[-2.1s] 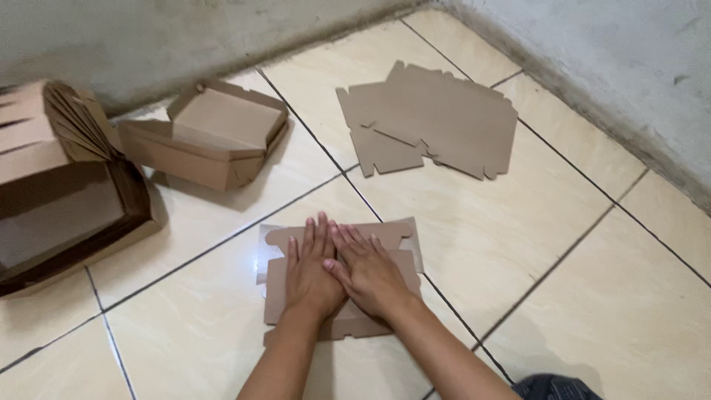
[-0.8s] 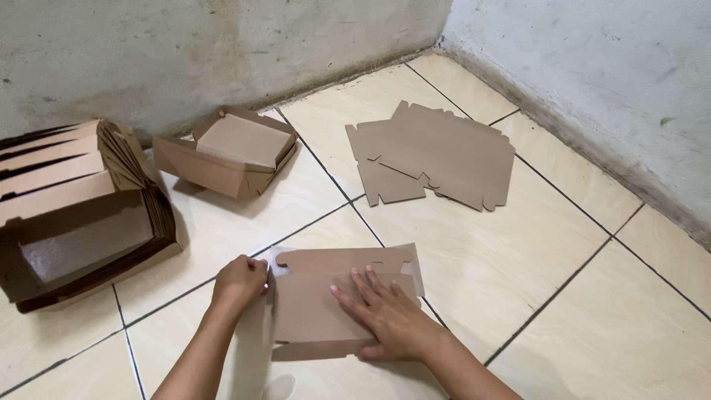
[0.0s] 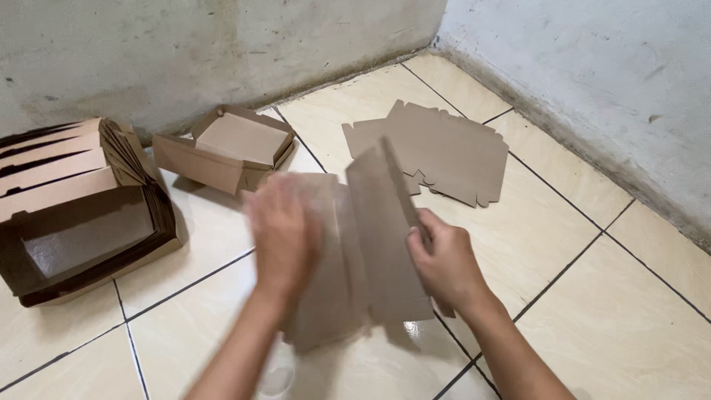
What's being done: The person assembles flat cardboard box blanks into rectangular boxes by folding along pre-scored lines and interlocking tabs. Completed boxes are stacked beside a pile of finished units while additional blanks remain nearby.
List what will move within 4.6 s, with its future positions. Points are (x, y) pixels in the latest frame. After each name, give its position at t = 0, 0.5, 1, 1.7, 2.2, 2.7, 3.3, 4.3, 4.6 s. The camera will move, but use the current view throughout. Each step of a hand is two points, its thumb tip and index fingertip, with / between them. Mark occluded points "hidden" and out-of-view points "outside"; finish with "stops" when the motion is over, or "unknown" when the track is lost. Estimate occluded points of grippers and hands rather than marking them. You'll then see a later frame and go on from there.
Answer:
brown cardboard box blank with hinged lid: (353, 253) (360, 292) (368, 291) (364, 283) (363, 283) (362, 287) (365, 284) (366, 288) (367, 291)
left hand: (309, 216)/(298, 192) (341, 309)/(325, 270) (313, 290)/(297, 261) (317, 293)/(281, 250) (321, 284)/(286, 243) (321, 284)/(286, 242) (320, 283)/(298, 244) stops
right hand: (415, 235)/(411, 225) (406, 244)/(409, 223) (298, 238)/(290, 228) (299, 250)/(285, 247) (312, 236)/(307, 220) (315, 253)/(317, 252) (342, 254)/(325, 235) (357, 241)/(342, 234) (392, 245)/(369, 229)

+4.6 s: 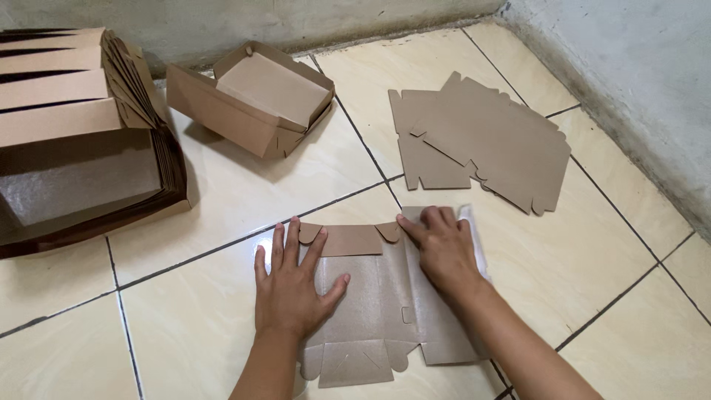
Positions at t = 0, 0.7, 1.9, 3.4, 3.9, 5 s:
brown cardboard box blank with hinged lid: (396, 293) (317, 282) (318, 282) (337, 317) (401, 291) (393, 268)
left hand: (346, 278)/(324, 227) (361, 266)/(355, 208) (363, 245)/(361, 218) (373, 262)/(320, 278) (333, 266)/(329, 226) (321, 257)/(309, 218)
right hand: (430, 245)/(404, 221) (365, 244)/(395, 211) (394, 239)/(383, 216) (398, 278)/(413, 253) (352, 239)/(334, 235) (321, 230)/(309, 218)

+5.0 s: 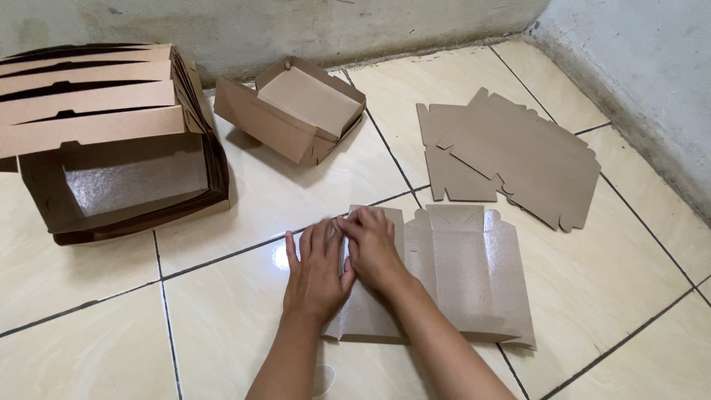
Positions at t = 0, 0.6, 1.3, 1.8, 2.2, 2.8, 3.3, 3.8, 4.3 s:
right hand: (348, 235)/(337, 224) (366, 230)/(370, 208) (363, 242)/(356, 221) (426, 224)/(419, 214) (419, 222)/(422, 208) (425, 242)/(404, 220) (451, 243)/(437, 211) (445, 240)/(453, 218) (459, 255)/(434, 228)

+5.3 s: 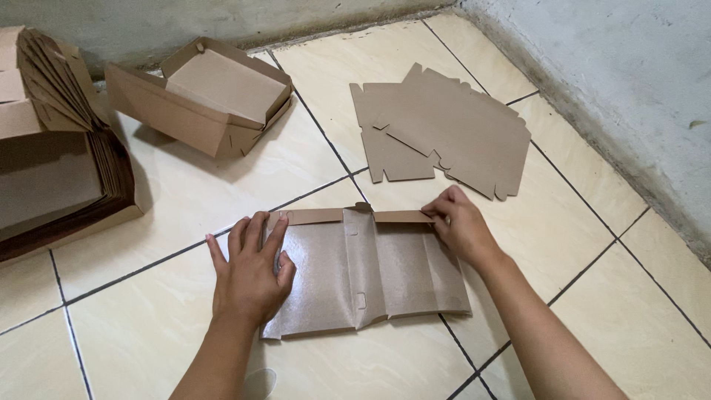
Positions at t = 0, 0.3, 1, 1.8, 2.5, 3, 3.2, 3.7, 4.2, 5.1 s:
brown cardboard box blank with hinged lid: (364, 269) (360, 268) (364, 262) (343, 153) (373, 228) (390, 205) (380, 197) (373, 203) (361, 220) (395, 276)
left hand: (282, 258)/(282, 215) (280, 258)/(280, 215) (277, 255)/(276, 214) (394, 205)/(393, 201) (380, 224)/(385, 228) (384, 235)/(383, 237) (389, 237)/(382, 255) (398, 242)/(386, 259) (415, 198)/(411, 205) (407, 164)/(419, 146)
right hand: (431, 221)/(424, 212) (445, 234)/(424, 212) (461, 201)/(449, 199) (450, 262)/(460, 218) (449, 305)/(425, 263) (423, 271)/(420, 277) (419, 255)/(424, 266) (414, 249)/(427, 257) (449, 239)/(470, 211) (538, 210)/(537, 181)

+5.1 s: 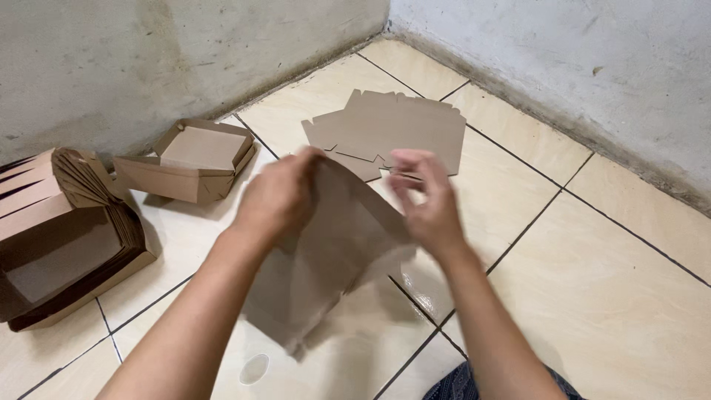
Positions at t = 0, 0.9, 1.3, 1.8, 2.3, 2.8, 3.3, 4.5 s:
brown cardboard box blank with hinged lid: (324, 250) (364, 241) (333, 223) (315, 240) (315, 241) (310, 244) (328, 249) (324, 245)
left hand: (307, 171)/(319, 156) (372, 177)/(363, 172) (373, 208)/(369, 217) (371, 200)/(365, 212) (367, 195)/(369, 209) (362, 181)/(361, 194) (340, 199)/(343, 195) (332, 192)/(337, 192)
right hand: (390, 177)/(393, 158) (386, 186)/(396, 140) (396, 178)/(397, 180) (382, 201)/(391, 202) (380, 201)/(385, 198) (372, 186)/(376, 181) (327, 245)/(350, 184) (346, 225)/(343, 212)

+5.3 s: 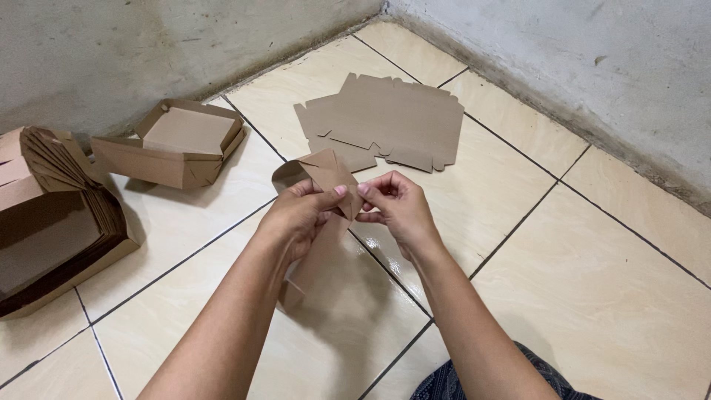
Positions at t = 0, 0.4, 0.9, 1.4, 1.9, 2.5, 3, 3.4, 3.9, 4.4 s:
brown cardboard box blank with hinged lid: (317, 222) (316, 236) (342, 177) (357, 190) (347, 190) (346, 187) (320, 175) (321, 176) (319, 174) (303, 181)
left hand: (341, 189)/(335, 191) (330, 189)/(330, 192) (289, 130)/(309, 145) (348, 234)/(344, 238) (345, 218)/(342, 218) (344, 211)/(339, 224) (340, 195)/(341, 206) (343, 196)/(341, 209) (339, 188)/(342, 196) (343, 216)/(336, 217)
right hand: (362, 187)/(366, 192) (354, 187)/(357, 176) (384, 181)/(391, 169) (475, 136)/(484, 124) (361, 200)/(370, 200) (360, 224)/(371, 224) (354, 203)/(357, 192) (356, 194)/(364, 196) (363, 193)/(364, 191) (348, 206)/(355, 227)

